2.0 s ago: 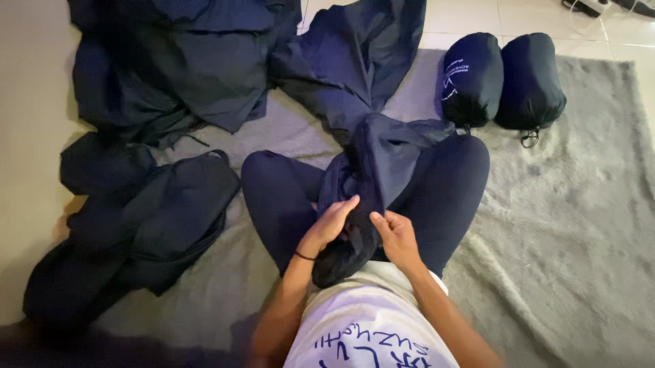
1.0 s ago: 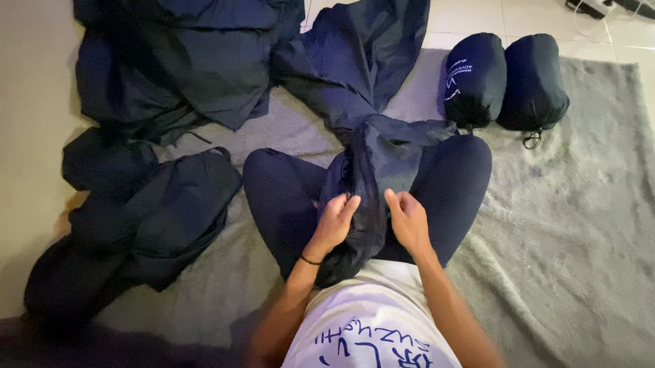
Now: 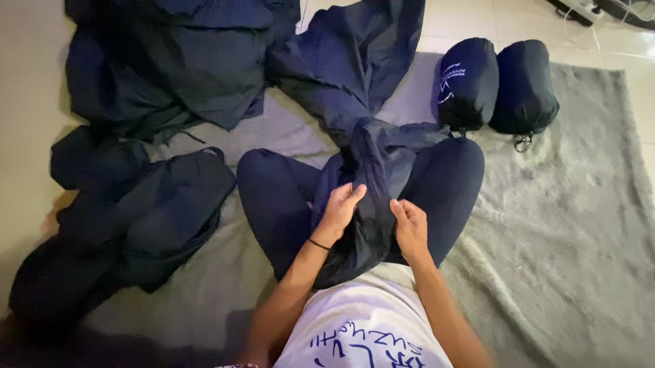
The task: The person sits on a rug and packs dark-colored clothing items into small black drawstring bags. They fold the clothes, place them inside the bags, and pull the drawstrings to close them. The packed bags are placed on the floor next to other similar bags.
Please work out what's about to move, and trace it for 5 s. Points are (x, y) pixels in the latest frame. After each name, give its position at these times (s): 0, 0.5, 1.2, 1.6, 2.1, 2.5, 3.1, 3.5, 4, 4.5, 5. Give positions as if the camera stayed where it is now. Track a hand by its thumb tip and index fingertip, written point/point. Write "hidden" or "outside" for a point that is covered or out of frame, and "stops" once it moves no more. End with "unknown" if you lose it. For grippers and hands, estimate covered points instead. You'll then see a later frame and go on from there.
dark navy nylon garment: (366, 141) (367, 141) (370, 143) (368, 147) (370, 149) (371, 150) (368, 153) (370, 149) (371, 152) stops
left hand: (368, 188)/(368, 196) (373, 199)/(359, 200) (374, 190)/(376, 197) (365, 191)/(366, 190) (365, 188)/(358, 189) (372, 189)/(361, 186) (372, 182)/(371, 171) (379, 186)/(372, 195) (381, 188)/(377, 203) (374, 182)/(375, 195) (378, 191)/(376, 211)
right hand: (396, 203)/(398, 224) (386, 189)/(386, 209) (403, 201)/(406, 222) (380, 235)/(391, 247) (405, 198)/(409, 218) (417, 203)/(415, 224) (399, 215)/(410, 209) (406, 196)/(419, 215) (410, 196)/(419, 220) (378, 238)/(401, 245) (390, 212)/(387, 223)

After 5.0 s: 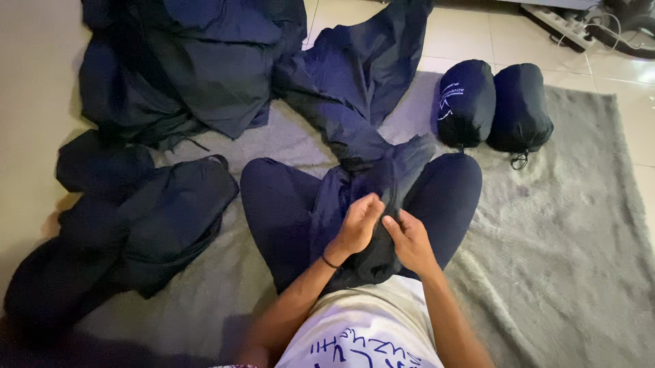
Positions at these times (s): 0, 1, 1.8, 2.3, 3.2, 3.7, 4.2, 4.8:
left hand: (379, 202)/(376, 221) (385, 215)/(376, 228) (371, 203)/(365, 201) (358, 196)/(352, 189) (363, 194)/(375, 211) (376, 227)/(360, 230) (380, 230)/(373, 222) (364, 224)/(358, 223)
right hand: (390, 222)/(387, 233) (383, 248)/(396, 258) (412, 216)/(409, 237) (431, 215)/(429, 240) (395, 235)/(403, 249) (389, 234)/(394, 245) (374, 229)/(384, 213) (388, 219)/(391, 218)

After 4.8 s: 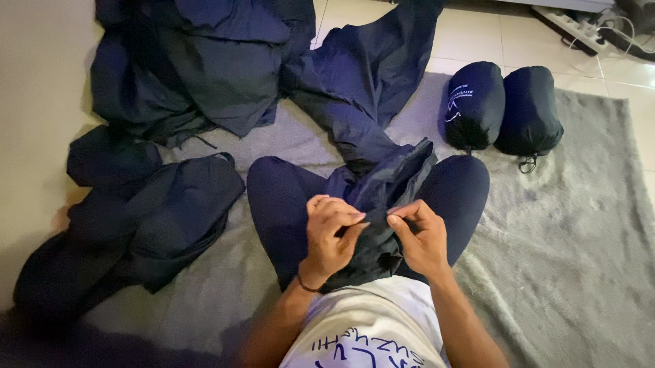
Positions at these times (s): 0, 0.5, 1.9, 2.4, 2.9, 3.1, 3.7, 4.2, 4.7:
dark navy nylon garment: (377, 171) (376, 173) (297, 213) (285, 185) (332, 201) (376, 200) (401, 200) (389, 200) (376, 197)
left hand: (369, 224)/(363, 223) (345, 239)/(334, 238) (93, 302)/(96, 292) (133, 281)/(81, 283) (37, 237)/(33, 225) (222, 203)/(212, 184) (369, 203)/(356, 209) (336, 242)/(320, 240) (405, 254)/(402, 246)
right hand: (393, 219)/(396, 219) (417, 205)/(421, 209) (459, 129)/(460, 135) (581, 27)/(551, 25) (477, 171)/(482, 172) (435, 165)/(438, 163) (392, 177)/(396, 175) (391, 155)/(394, 150) (377, 182)/(379, 163)

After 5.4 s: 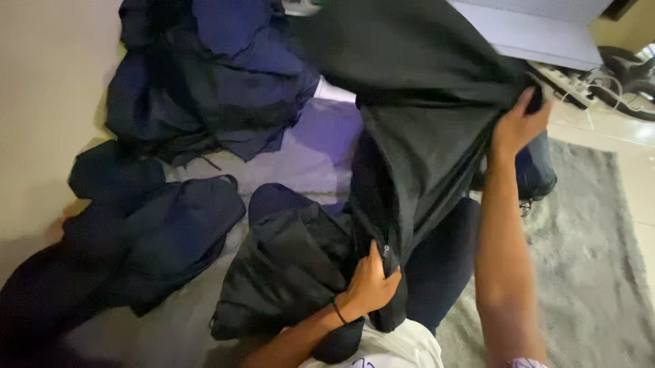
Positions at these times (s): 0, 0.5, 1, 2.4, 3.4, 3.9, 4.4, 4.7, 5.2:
dark navy nylon garment: (394, 184) (371, 217) (362, 217) (364, 237) (359, 251) (362, 244) (369, 246) (370, 236) (367, 228)
left hand: (399, 273)/(375, 243) (398, 269)/(369, 242) (392, 267)/(367, 236) (391, 253)/(377, 260) (372, 188)/(368, 200) (372, 209)/(382, 192) (405, 218)/(405, 212) (336, 172)/(346, 157) (321, 114)/(327, 104)
right hand: (540, 82)/(542, 85) (398, 220)/(392, 208) (384, 238)/(385, 241) (412, 177)/(413, 176) (393, 223)/(395, 225) (424, 234)/(427, 235) (453, 219)/(449, 220) (479, 222)/(476, 226) (459, 245)/(454, 247)

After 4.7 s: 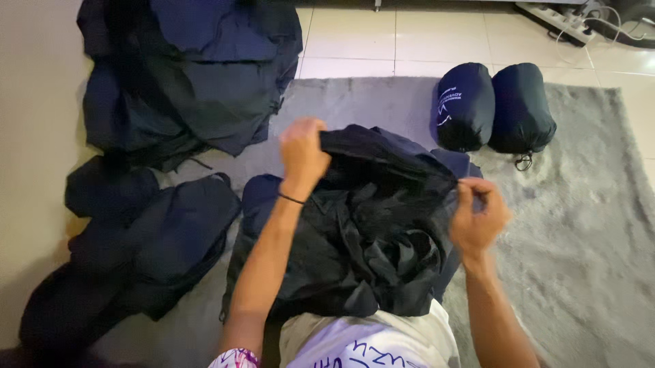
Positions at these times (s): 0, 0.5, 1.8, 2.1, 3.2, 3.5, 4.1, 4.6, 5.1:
dark navy nylon garment: (358, 215) (352, 208) (349, 221) stops
left hand: (317, 155)/(323, 138) (288, 98)/(291, 86) (378, 252)/(365, 257) (369, 247)/(352, 253) (341, 197)/(338, 203) (364, 206)/(354, 191) (336, 199)/(335, 206) (343, 206)/(345, 205) (351, 203)/(353, 196)
right hand: (466, 184)/(464, 189) (446, 212)/(442, 214) (388, 192)/(390, 194) (384, 190)/(385, 191) (363, 183)/(360, 176) (363, 182)/(362, 179) (372, 210)/(369, 212) (346, 200)/(355, 197) (347, 231)/(349, 228)

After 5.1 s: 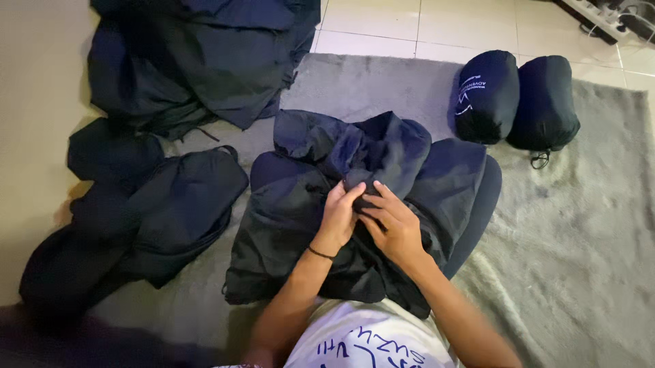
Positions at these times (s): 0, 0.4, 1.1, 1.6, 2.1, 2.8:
dark navy nylon garment: (356, 208) (356, 207) (357, 209) (357, 205) (380, 166) (358, 159)
left hand: (364, 188)/(366, 182) (360, 196)/(359, 186) (366, 199)/(366, 191) (363, 206)/(358, 198) (345, 197)/(344, 194) (332, 199)/(330, 197)
right hand: (360, 217)/(363, 214) (379, 200)/(385, 207) (364, 218)/(382, 182) (385, 170)/(395, 178) (405, 21)/(402, 7) (399, 146)/(402, 147)

